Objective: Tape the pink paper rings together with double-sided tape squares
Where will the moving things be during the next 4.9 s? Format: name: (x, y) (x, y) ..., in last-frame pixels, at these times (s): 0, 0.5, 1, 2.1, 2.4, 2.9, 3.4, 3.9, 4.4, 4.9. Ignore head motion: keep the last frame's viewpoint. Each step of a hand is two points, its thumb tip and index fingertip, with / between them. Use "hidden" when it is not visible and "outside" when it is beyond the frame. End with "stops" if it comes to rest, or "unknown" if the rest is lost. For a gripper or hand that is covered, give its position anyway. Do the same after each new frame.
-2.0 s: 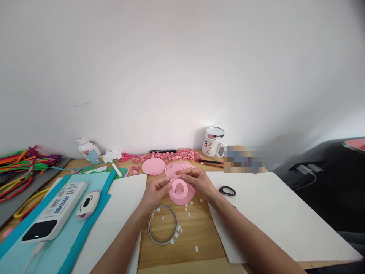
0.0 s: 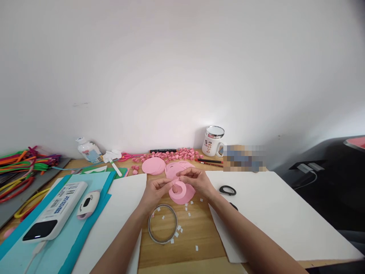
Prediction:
left hand: (175, 184)/(178, 181) (174, 184)/(177, 189) (177, 185)/(180, 190) (178, 187)/(179, 185) (177, 185)/(178, 184) (177, 186)/(179, 192) (168, 179)/(168, 180) (181, 192)/(179, 188) (175, 184)/(173, 186) (175, 184)/(172, 177)
right hand: (182, 179)/(181, 176) (182, 179)/(179, 176) (180, 182)/(181, 179) (179, 186)/(180, 182) (179, 183)/(177, 180) (176, 195)/(178, 184) (176, 187)/(175, 180) (178, 184)/(180, 177) (177, 183)/(175, 183) (177, 184)/(174, 181)

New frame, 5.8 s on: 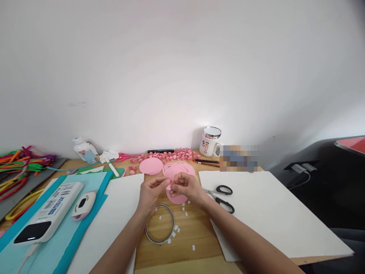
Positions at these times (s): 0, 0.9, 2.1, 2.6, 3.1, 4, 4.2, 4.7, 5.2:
left hand: (170, 181)/(169, 179) (174, 184)/(173, 182) (173, 183)/(171, 181) (172, 185)/(172, 182) (173, 186)/(174, 184) (173, 188)/(176, 185) (172, 186)/(175, 184) stops
right hand: (172, 188)/(176, 184) (175, 181)/(177, 174) (176, 184)/(173, 184) (175, 184)/(172, 184) (175, 184)/(172, 185) (177, 186)/(174, 188) (176, 185)/(174, 187) stops

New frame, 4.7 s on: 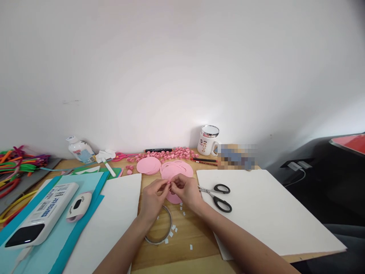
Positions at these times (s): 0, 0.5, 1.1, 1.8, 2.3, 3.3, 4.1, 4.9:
pink paper spiral strip: (169, 183) (169, 182) (168, 180) (168, 180) (168, 180) (153, 172) (146, 170) (141, 171)
roll of double-sided tape: (157, 224) (157, 224) (157, 224) (157, 224) (157, 224) (159, 212) (156, 191) (152, 190)
left hand: (170, 186)/(172, 182) (170, 187)/(173, 181) (169, 183)/(169, 179) (169, 183)/(169, 177) (168, 183)/(169, 177) (155, 175)/(154, 169) (149, 173)/(146, 168) (144, 173)/(140, 169)
right hand: (172, 184)/(171, 185) (172, 185)/(172, 186) (170, 183)/(171, 185) (169, 181)/(172, 184) (169, 183)/(172, 186) (167, 199)/(163, 197) (171, 181)/(168, 184) (215, 199)/(200, 187)

